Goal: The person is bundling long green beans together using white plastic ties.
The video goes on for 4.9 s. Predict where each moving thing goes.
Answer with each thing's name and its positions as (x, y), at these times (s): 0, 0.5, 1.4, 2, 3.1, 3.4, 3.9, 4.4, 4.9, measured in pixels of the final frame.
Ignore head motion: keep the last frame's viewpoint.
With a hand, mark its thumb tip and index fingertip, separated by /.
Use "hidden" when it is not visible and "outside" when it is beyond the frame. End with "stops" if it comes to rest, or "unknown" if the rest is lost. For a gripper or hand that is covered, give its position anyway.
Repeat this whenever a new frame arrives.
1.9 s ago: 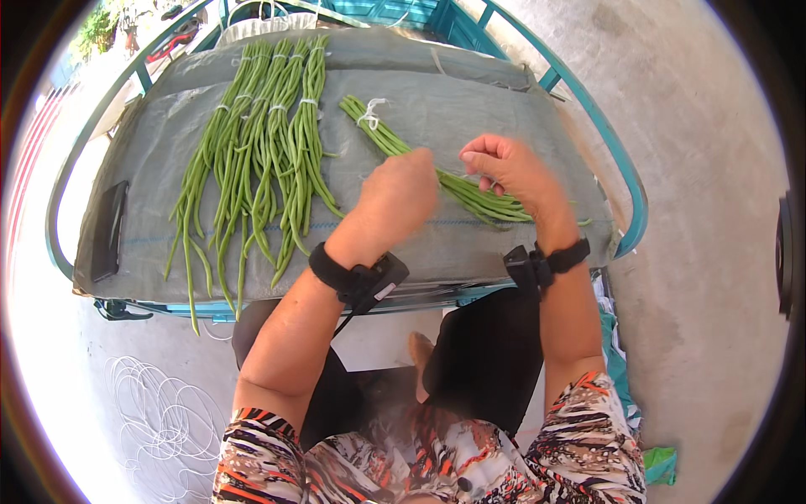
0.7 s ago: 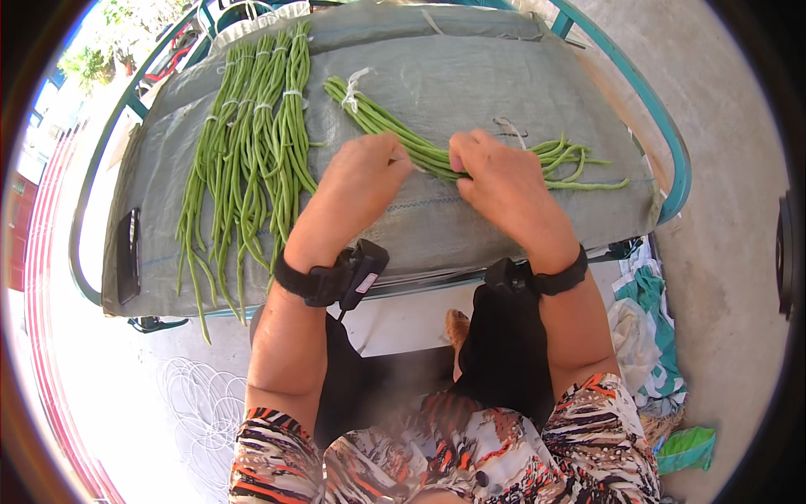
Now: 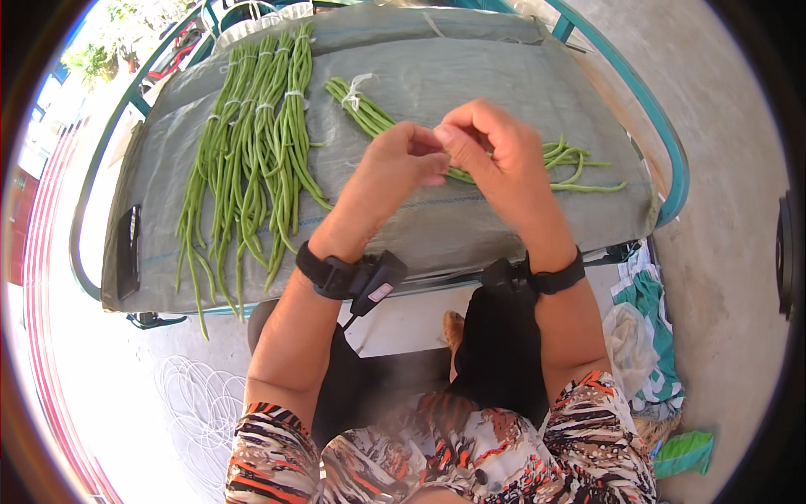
white plastic tie: (443, 146) (462, 181) (443, 185) (441, 162) (425, 137) (436, 146) (440, 154) (441, 154) (444, 159)
left hand: (444, 152)/(442, 149) (441, 150)/(444, 151) (435, 150)/(436, 159) (394, 121)/(376, 101) (437, 166)/(427, 161) (434, 163)/(426, 161) (437, 170)/(425, 167) (442, 167)/(421, 172) (438, 178)/(423, 179)
right hand: (447, 136)/(456, 133) (472, 112)/(464, 103) (459, 163)/(459, 153) (461, 157)/(466, 154) (458, 159)/(461, 153) (458, 157)/(461, 152) (456, 157)/(460, 151) (457, 155)/(462, 151) (458, 150)/(459, 149)

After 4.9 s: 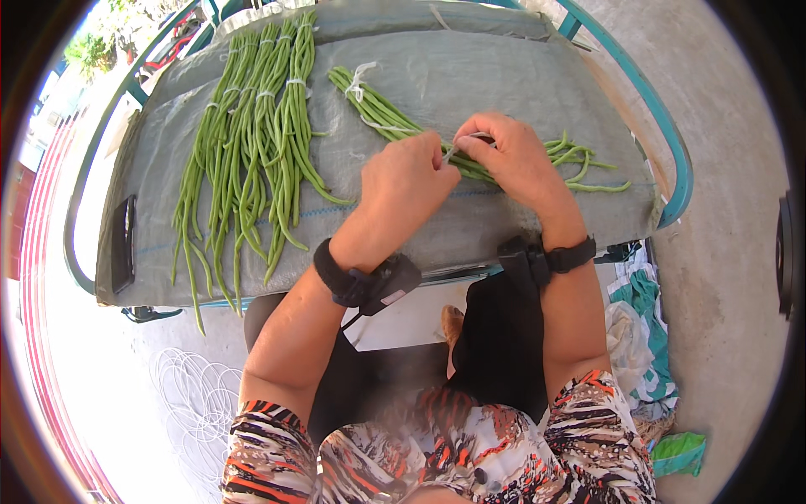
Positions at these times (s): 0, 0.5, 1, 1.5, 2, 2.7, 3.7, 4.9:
bundle of long green beans: (462, 164) (464, 162) (461, 160) (463, 158) (451, 150) (438, 143) (359, 150) (402, 88)
white plastic tie: (450, 151) (452, 150) (450, 150) (450, 145) (450, 147) (395, 136) (398, 184) (391, 141)
left hand: (444, 170)/(428, 171) (453, 188)/(444, 185) (452, 183)/(431, 182) (455, 179)/(441, 179) (458, 186)/(449, 183) (462, 243)/(438, 236) (298, 70)/(361, 78) (424, 177)/(416, 101)
right hand: (465, 143)/(465, 141) (463, 127)/(467, 129) (456, 121)/(462, 123) (454, 124)/(462, 121) (454, 126)/(462, 128) (414, 150)/(429, 120) (378, 113)/(341, 136) outside

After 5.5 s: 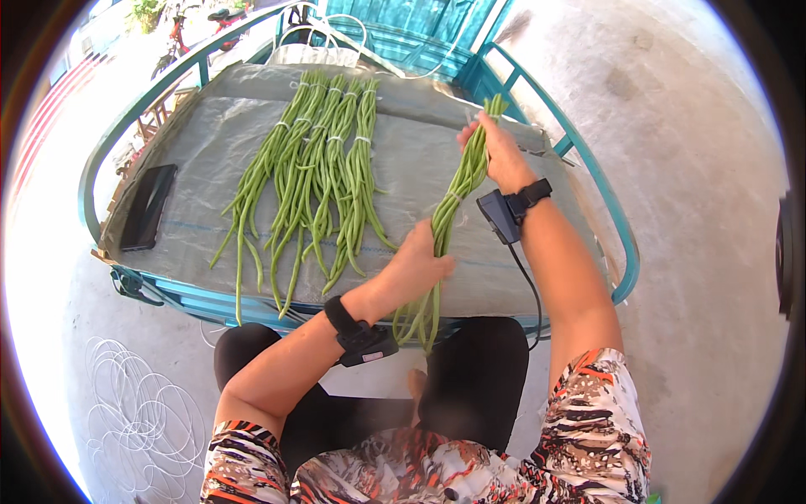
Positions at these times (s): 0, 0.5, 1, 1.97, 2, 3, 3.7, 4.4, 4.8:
bundle of long green beans: (448, 208) (451, 233) (447, 243) (442, 243) (441, 243) (442, 242) (446, 245) (448, 239) (447, 249)
white plastic tie: (453, 197) (450, 212) (453, 217) (458, 217) (457, 216) (458, 211) (465, 219) (464, 216) (461, 222)
left hand: (451, 258)/(440, 230) (456, 261)/(448, 225) (462, 223)/(459, 236) (450, 226)/(458, 234) (450, 223)/(458, 232) (445, 223)/(453, 231) (448, 229)/(454, 239) (465, 241)/(454, 223) (444, 226)/(439, 217)
right hand: (481, 113)/(471, 128) (460, 204)/(465, 223) (454, 209)/(454, 225) (461, 207)/(456, 218) (460, 207)/(454, 217) (456, 197)/(457, 207) (467, 180)/(465, 187) (469, 182)/(466, 188) (472, 195)/(471, 201)

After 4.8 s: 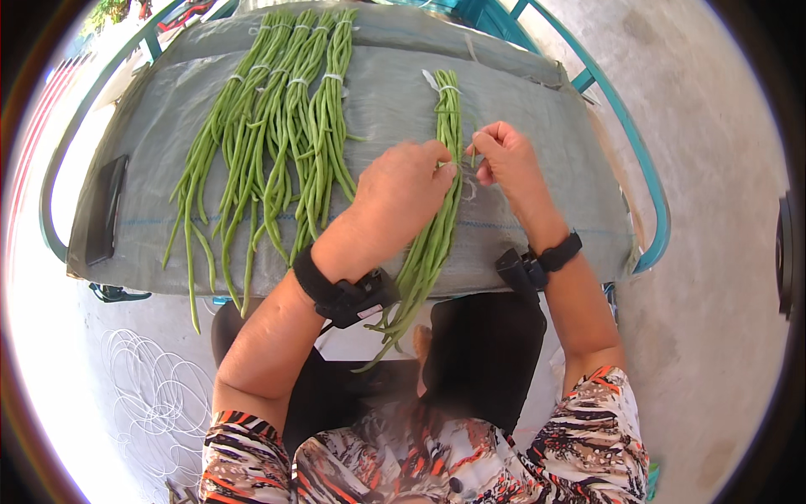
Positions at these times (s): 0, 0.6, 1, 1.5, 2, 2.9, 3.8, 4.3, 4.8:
bundle of long green beans: (446, 208) (446, 208) (446, 208) (446, 208) (450, 188) (433, 177) (376, 111) (373, 124) (368, 125)
white plastic tie: (463, 169) (460, 166) (441, 158) (456, 165) (456, 166) (451, 146) (363, 74) hidden hidden
left hand: (441, 175)/(434, 163) (437, 168)/(441, 156) (432, 152)/(438, 142) (430, 170)/(428, 163) (467, 218)/(434, 185) (454, 185)/(451, 176) (395, 163)/(367, 136) (386, 166)/(361, 142) (379, 170)/(362, 150)
right hand: (477, 135)/(476, 141) (472, 136)/(473, 132) (449, 157)/(449, 153) (475, 134)/(481, 130) (431, 122)/(462, 138) (435, 79)/(424, 88) (384, 31)/(380, 36) (367, 38)/(365, 47) (379, 74)/(376, 81)

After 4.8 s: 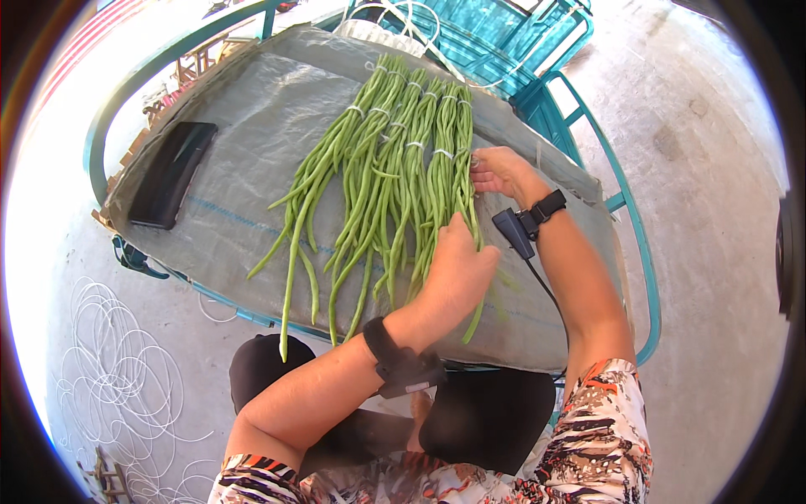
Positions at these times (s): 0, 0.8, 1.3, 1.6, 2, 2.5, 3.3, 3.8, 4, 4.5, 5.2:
bundle of long green beans: (321, 161) (321, 161) (321, 161) (291, 165) (301, 163) (343, 125) (384, 164) (437, 200) stops
bundle of long green beans: (440, 198) (440, 198) (440, 198) (440, 198) (440, 198) (440, 198) (440, 198) (440, 198) (430, 196) (428, 191) (407, 171)
left hand: (485, 249)/(466, 225) (450, 299)/(444, 259) (406, 85)/(382, 72) (353, 102)/(344, 97) (349, 110)/(339, 105) (381, 61)/(376, 69) (365, 146)/(338, 125) (426, 148)/(410, 134) (440, 163)/(427, 153) (450, 155)/(443, 152) (434, 95)/(427, 92)
right hand: (473, 155)/(466, 159) (500, 199)/(510, 181) (495, 213)/(504, 194) (496, 216)/(506, 198) unknown

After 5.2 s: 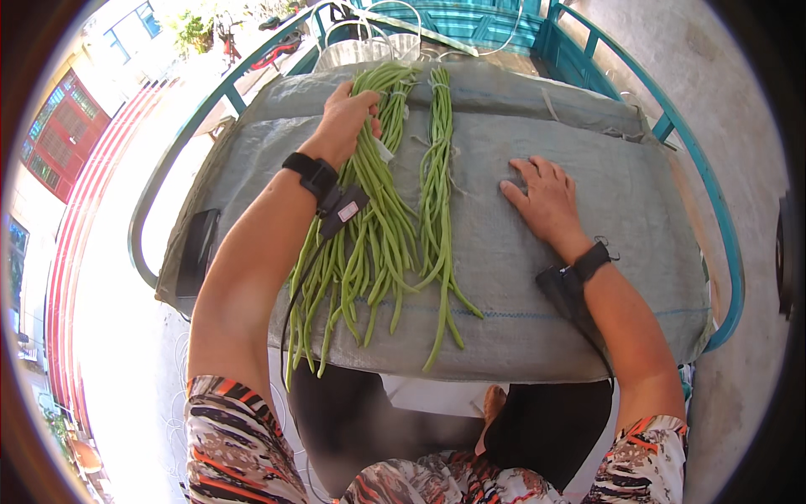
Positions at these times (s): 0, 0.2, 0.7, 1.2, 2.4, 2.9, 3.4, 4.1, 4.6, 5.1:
bundle of long green beans: (436, 193) (436, 193) (436, 193) (436, 193) (420, 184) (376, 157) (352, 173) (352, 190) (357, 197) (357, 197)
white plastic tie: (443, 147) (443, 147) (443, 147) (443, 147) (437, 145) (399, 76) hidden hidden hidden hidden
bundle of long green beans: (378, 183) (371, 176) (370, 168) (382, 192) (367, 201) hidden hidden hidden hidden hidden
left hand: (378, 95)/(374, 95) (371, 84)/(366, 89) (365, 93)/(365, 99) (374, 130)/(376, 139) (441, 152)/(449, 146) (395, 61)/(393, 63) (353, 94)/(353, 101) (342, 155)/(335, 157) (337, 174)/(335, 197) (352, 169)/(354, 183)

